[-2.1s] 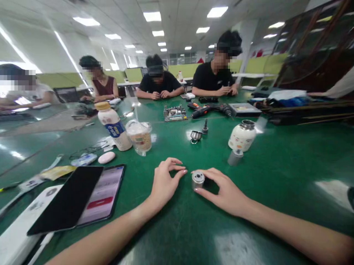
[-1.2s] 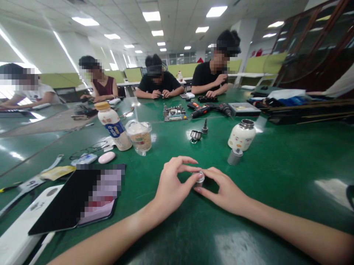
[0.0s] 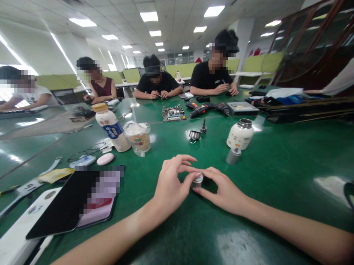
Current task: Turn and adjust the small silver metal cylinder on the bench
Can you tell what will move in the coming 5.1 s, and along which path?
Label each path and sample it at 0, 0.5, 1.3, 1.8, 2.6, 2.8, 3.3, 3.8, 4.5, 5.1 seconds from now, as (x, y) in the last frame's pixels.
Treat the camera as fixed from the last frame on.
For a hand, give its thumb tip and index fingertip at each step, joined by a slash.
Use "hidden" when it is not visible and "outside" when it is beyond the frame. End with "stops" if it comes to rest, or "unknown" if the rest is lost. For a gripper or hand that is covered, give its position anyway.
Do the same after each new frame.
small silver metal cylinder: (197, 181) (196, 180) (197, 180) (197, 181) (197, 180) (197, 180) (198, 180) (198, 180) (197, 219) outside
left hand: (196, 172)/(198, 169) (184, 174)/(181, 163) (181, 171)/(182, 171) (186, 170)/(187, 168) (200, 176)/(202, 171) (200, 175)/(198, 171) (198, 176)/(202, 173) (199, 175)/(199, 174) (195, 209)/(194, 200) outside/(186, 252)
right hand: (196, 189)/(191, 175) (196, 189)/(191, 175) (197, 190)/(192, 175) (197, 189)/(191, 175) (196, 189)/(193, 179) (195, 189)/(191, 176) (196, 189)/(191, 175) (193, 188)/(192, 175) (187, 221)/(198, 206) outside/(187, 257)

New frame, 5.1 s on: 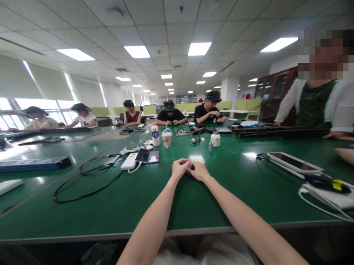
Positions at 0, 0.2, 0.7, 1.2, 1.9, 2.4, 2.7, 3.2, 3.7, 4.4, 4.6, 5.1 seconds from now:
left hand: (190, 160)/(189, 159) (190, 160)/(189, 159) (185, 157)/(184, 157) (179, 165)/(176, 164) (191, 161)/(190, 161) (190, 161)/(189, 159) (190, 161)/(189, 159) (190, 160)/(189, 161) (181, 165)/(180, 164) (181, 164)/(180, 163) (184, 160)/(183, 159) (192, 163)/(191, 159)
right hand: (185, 168)/(189, 167) (186, 169)/(188, 166) (186, 169)/(187, 169) (187, 171)/(188, 165) (188, 171)/(188, 165) (188, 171)/(188, 166) (188, 170)/(188, 167) (186, 173)/(194, 170) (186, 178)/(191, 174) (186, 178)/(190, 173) (187, 176)/(190, 172) (187, 175)/(190, 170)

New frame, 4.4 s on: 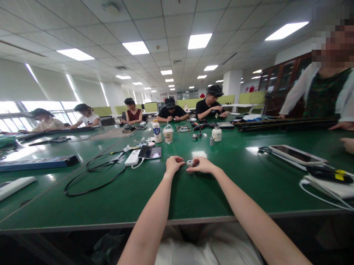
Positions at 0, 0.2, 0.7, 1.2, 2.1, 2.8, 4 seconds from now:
left hand: (183, 159)/(182, 157) (185, 154)/(184, 153) (193, 157)/(192, 153) (192, 159)/(192, 154) (187, 153)/(185, 147) (186, 157)/(183, 153) (192, 159)/(189, 151)

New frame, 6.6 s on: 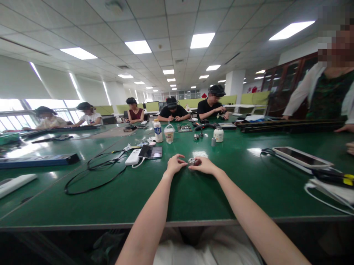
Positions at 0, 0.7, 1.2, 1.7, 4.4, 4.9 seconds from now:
left hand: (185, 159)/(184, 159) (194, 159)/(192, 151) stops

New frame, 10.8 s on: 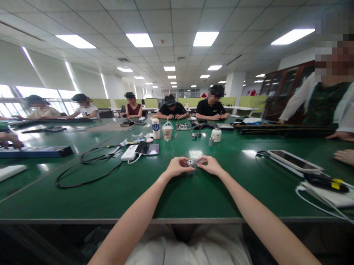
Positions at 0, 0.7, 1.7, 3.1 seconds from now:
right hand: (197, 165)/(197, 161) (190, 160)/(190, 157) stops

